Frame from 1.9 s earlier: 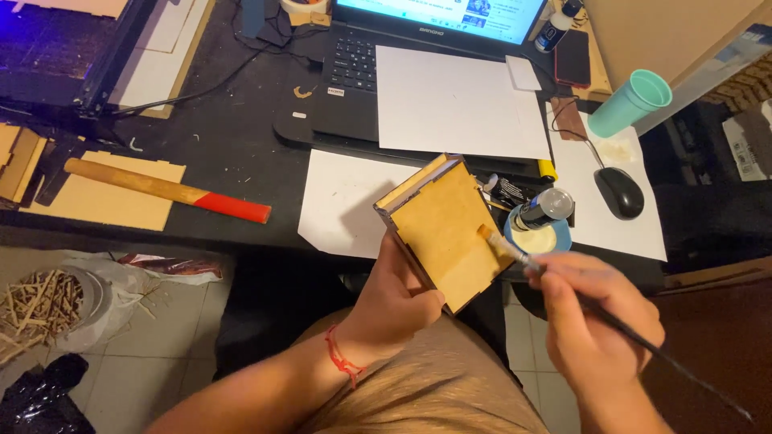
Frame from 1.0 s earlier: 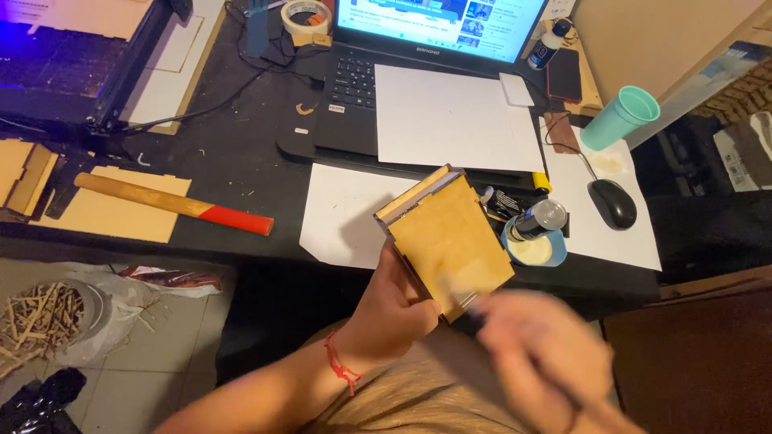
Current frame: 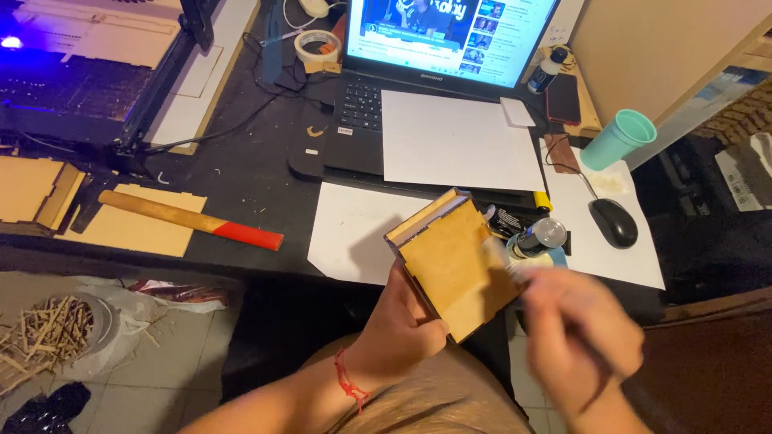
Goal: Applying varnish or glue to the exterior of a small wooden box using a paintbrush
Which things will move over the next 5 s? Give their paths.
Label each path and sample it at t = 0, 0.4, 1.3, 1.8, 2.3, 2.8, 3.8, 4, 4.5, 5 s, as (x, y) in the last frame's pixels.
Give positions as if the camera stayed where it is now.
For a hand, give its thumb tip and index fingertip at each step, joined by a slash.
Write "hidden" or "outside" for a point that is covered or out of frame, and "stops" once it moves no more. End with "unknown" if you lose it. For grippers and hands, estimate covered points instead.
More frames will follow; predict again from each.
small wooden box: (454, 264) (453, 263) (449, 260) (432, 252) (453, 228) (453, 223) (435, 229) (435, 229) (434, 228) (444, 231)
black-handled paintbrush: (577, 328) (532, 351) (535, 334) (669, 332) (623, 279) (625, 285) (632, 270) (621, 268) (611, 271) (604, 292)
left hand: (448, 320)/(458, 253) (463, 316)/(467, 256) (448, 320)/(451, 265) (427, 307)/(422, 237) (461, 279)/(442, 225) (463, 274)/(441, 225) (445, 281)/(423, 239) (448, 280)/(423, 237) (443, 278)/(420, 233) (449, 274)/(431, 227)
right hand: (531, 295)/(524, 291) (492, 311)/(495, 324) (510, 292)/(506, 294) (634, 308)/(630, 301) (583, 265)/(583, 259) (581, 276)/(580, 273) (588, 270)/(586, 267) (576, 270)/(576, 269) (579, 267)/(574, 274) (612, 295)/(616, 294)

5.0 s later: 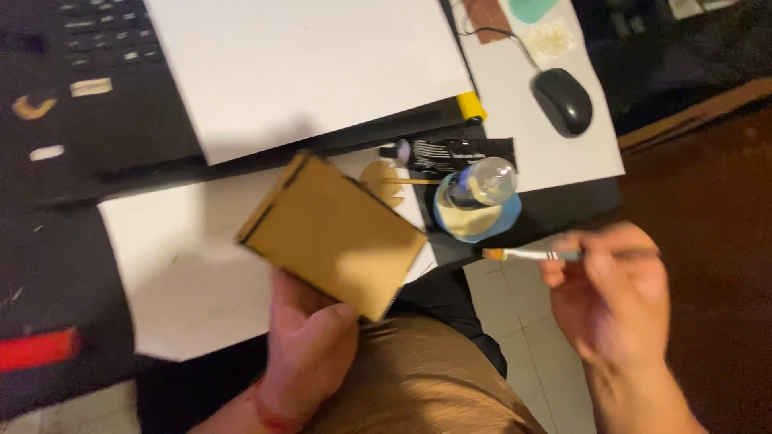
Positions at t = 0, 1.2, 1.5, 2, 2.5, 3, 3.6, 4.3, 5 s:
small wooden box: (332, 235) (321, 300) (325, 294) (294, 335) (273, 329) (252, 363) (237, 395) (235, 393) (239, 383)
black-handled paintbrush: (574, 254) outside (552, 431) (564, 422) outside outside outside outside outside
left hand: (356, 309)/(310, 231) (352, 375)/(304, 311) (351, 378)/(297, 297) (272, 398)/(315, 309) (174, 415)/(272, 288) outside/(284, 281) outside/(270, 286) outside/(266, 283) outside/(257, 279)
right hand: (586, 259)/(590, 254) (462, 414)/(472, 423) (488, 415)/(494, 415) (480, 384)/(493, 387) (442, 433)/outside outside (525, 411)/(533, 408) outside outside

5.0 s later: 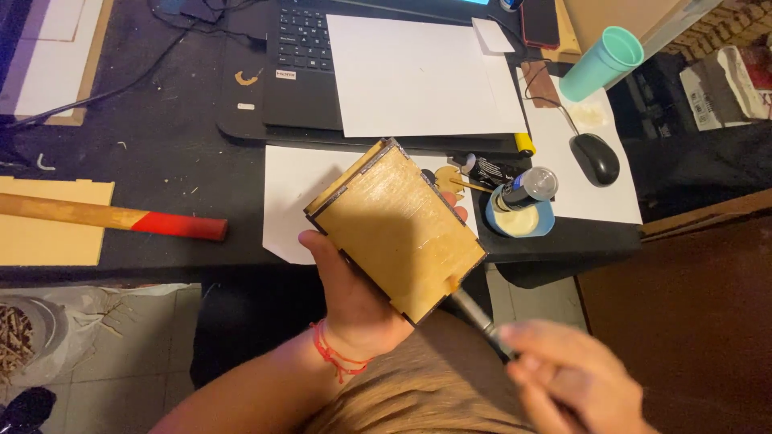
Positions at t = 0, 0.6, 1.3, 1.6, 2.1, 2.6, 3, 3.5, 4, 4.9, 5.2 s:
small wooden box: (396, 229) (395, 230) (395, 230) (399, 232) (401, 232) (409, 231) (435, 243) (440, 246) (405, 233) (390, 234) (388, 231)
black-handled paintbrush: (525, 370) (488, 382) (482, 373) (525, 349) (552, 356) (528, 359) (569, 360) (557, 375) (571, 345) (604, 335) (561, 359)
left hand: (300, 242)/(415, 176) (308, 243)/(414, 193) (308, 249)/(414, 196) (314, 252)/(413, 197) (321, 247)/(415, 198) (323, 235)/(430, 189) (362, 218)/(463, 209) (366, 217)/(463, 213) (322, 236)/(422, 198) (290, 252)/(416, 180) (293, 254)/(404, 183)
right hand: (519, 361)/(524, 360) (487, 398)/(478, 373) (496, 379)/(499, 370) (507, 349)/(505, 356) (515, 349)/(524, 346) (498, 365)/(502, 357) (503, 353)/(495, 341) (511, 376)/(492, 359) (532, 322)/(532, 340) (565, 311)/(566, 320) (529, 343)/(534, 345)

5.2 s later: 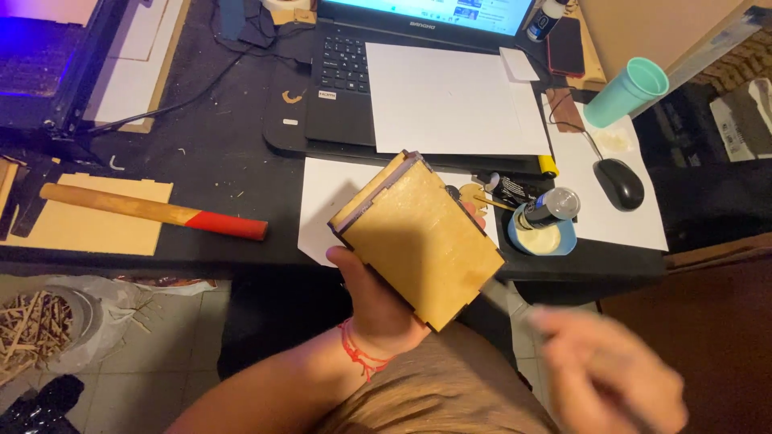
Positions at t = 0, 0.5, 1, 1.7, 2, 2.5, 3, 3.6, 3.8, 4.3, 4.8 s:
small wooden box: (416, 239) (417, 240) (420, 232) (422, 241) (426, 245) (428, 244) (435, 251) (443, 253) (440, 255) (448, 266) (434, 277)
black-handled paintbrush: (577, 368) (557, 356) (539, 357) (535, 358) (552, 341) (570, 326) (536, 343) (499, 351) (589, 308) (547, 317) (703, 286)
left hand: (330, 254)/(433, 196) (334, 257)/(432, 197) (339, 252)/(437, 191) (335, 255)/(453, 199) (338, 260)/(454, 199) (352, 265)/(450, 207) (353, 267)/(463, 205) (359, 271)/(497, 255) (365, 273)/(468, 216) (367, 282)/(491, 230) (351, 301)/(458, 235)
right hand: (547, 350)/(551, 353) (536, 350)/(524, 343) (527, 353)/(520, 347) (528, 365)/(516, 355) (548, 350)/(523, 328) (540, 321)/(535, 323) (535, 339)/(541, 334) (528, 344)/(506, 337) (557, 291)/(556, 305) (552, 307)/(558, 310) (688, 265)/(656, 270)

